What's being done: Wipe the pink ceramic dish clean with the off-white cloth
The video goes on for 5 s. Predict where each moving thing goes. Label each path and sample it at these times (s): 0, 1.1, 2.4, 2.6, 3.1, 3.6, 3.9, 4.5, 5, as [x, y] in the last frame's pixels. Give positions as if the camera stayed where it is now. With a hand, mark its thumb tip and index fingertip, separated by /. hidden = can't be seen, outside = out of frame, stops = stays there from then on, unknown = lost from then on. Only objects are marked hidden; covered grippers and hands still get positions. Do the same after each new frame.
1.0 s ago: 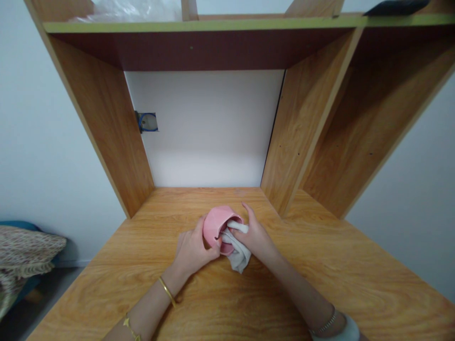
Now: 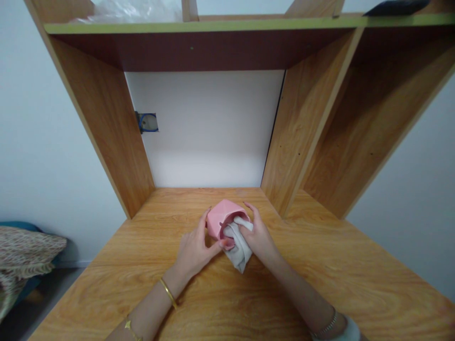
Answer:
pink ceramic dish: [227, 222] [227, 224] [224, 235] [224, 235] [223, 233] [226, 229] [229, 221] stops
off-white cloth: [239, 244] [238, 252] [239, 254] [239, 254] [238, 253] [239, 250] [240, 246] [240, 247] [237, 251]
right hand: [242, 227]/[244, 204] [229, 231]/[236, 209] [235, 237]/[233, 211] [233, 236]/[232, 211] [236, 236]/[231, 215] [239, 233]/[233, 215] [239, 226]/[236, 212] [233, 225]/[235, 210] [228, 229]/[236, 211]

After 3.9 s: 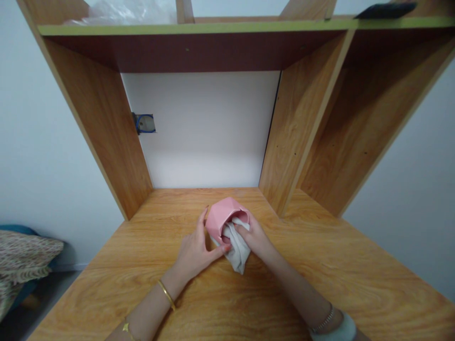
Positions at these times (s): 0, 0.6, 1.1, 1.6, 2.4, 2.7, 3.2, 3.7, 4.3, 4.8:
pink ceramic dish: [227, 221] [225, 220] [224, 222] [223, 226] [222, 231] [222, 232] [221, 236] [220, 236] [226, 216] [222, 221]
off-white cloth: [237, 245] [237, 247] [235, 251] [238, 249] [238, 252] [239, 253] [238, 254] [240, 254] [236, 246] [236, 250]
right hand: [236, 226]/[234, 212] [231, 225]/[233, 210] [226, 229]/[233, 211] [231, 227]/[241, 206] [231, 232]/[235, 209] [230, 232]/[235, 209] [231, 236]/[232, 210] [234, 234]/[230, 217] [234, 224]/[237, 210] [230, 228]/[235, 209]

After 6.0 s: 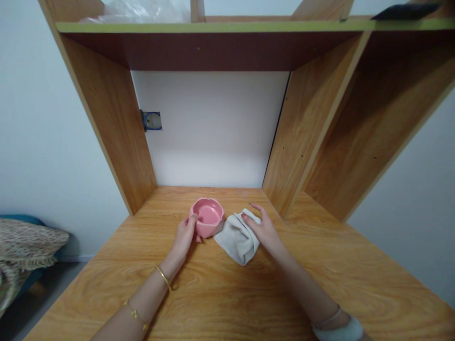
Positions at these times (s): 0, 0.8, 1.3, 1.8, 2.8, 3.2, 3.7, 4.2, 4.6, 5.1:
pink ceramic dish: [207, 217] [198, 214] [197, 212] [201, 214] [202, 216] [214, 213] [229, 216] [267, 208] [269, 212] [268, 214]
off-white cloth: [238, 238] [253, 239] [257, 237] [260, 242] [245, 243] stops
left hand: [198, 214]/[201, 226] [190, 211]/[195, 223] [188, 211]/[193, 224] [192, 212]/[196, 227] [198, 214]/[199, 224] [209, 216]/[208, 216] [226, 232]/[218, 216] [219, 234]/[218, 238] [222, 236]/[218, 244] [219, 235]/[217, 236]
right hand: [244, 215]/[250, 205] [271, 212]/[270, 217] [287, 206]/[281, 208] [287, 214]/[287, 220] [239, 221]/[234, 213] [237, 215]/[235, 205] [248, 220]/[239, 209] [284, 210]/[280, 195] [284, 212]/[279, 201] [282, 213]/[276, 204]

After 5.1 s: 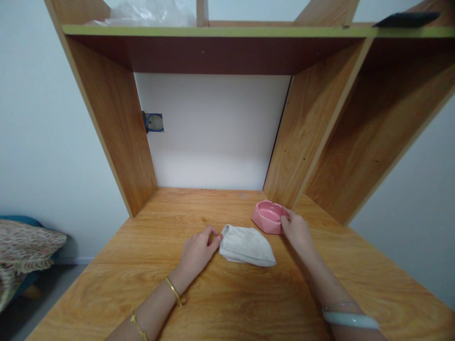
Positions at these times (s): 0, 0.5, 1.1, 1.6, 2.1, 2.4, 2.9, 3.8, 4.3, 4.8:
off-white cloth: [247, 246] [247, 246] [238, 249] [235, 245] [244, 239] [241, 234] [219, 229] [237, 234] [237, 237] [220, 238]
left hand: [221, 238]/[219, 238] [221, 239]/[222, 234] [220, 239]/[223, 241] [223, 245]/[230, 243] [226, 244]/[221, 247] [227, 252]/[225, 254] [180, 220]/[177, 222] [216, 249]/[235, 247] [198, 229]/[201, 233] [207, 221]/[212, 236]
right hand: [284, 216]/[278, 207] [284, 216]/[279, 209] [231, 237]/[237, 235] [239, 247]/[238, 244] [246, 220]/[248, 223] [245, 219]/[247, 220] [255, 222]/[259, 221] [268, 218]/[273, 212] [260, 213]/[268, 201] [226, 234]/[221, 223]

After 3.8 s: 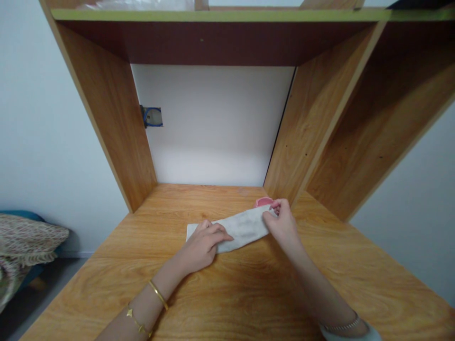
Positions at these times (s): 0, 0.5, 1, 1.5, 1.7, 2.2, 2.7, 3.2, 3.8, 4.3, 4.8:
off-white cloth: [236, 230] [236, 233] [219, 234] [220, 232] [222, 234] [222, 234] [222, 234] [222, 235] [272, 245] [287, 246] [296, 247]
left hand: [215, 245]/[234, 242] [197, 225]/[200, 229] [206, 216]/[211, 231] [203, 222]/[199, 232] [199, 217]/[196, 226] [197, 225]/[198, 227] [205, 223]/[201, 232] [201, 229]/[202, 224] [202, 232]/[206, 234] [204, 232]/[209, 234] [215, 235]/[215, 223]
right hand: [267, 214]/[272, 208] [259, 209]/[268, 197] [225, 230]/[220, 218] [218, 244]/[209, 227] [239, 223]/[234, 216] [239, 224]/[238, 218] [241, 224]/[240, 219] [240, 229]/[239, 218] [292, 241]/[283, 240] [300, 235]/[300, 235] [233, 234]/[227, 230]

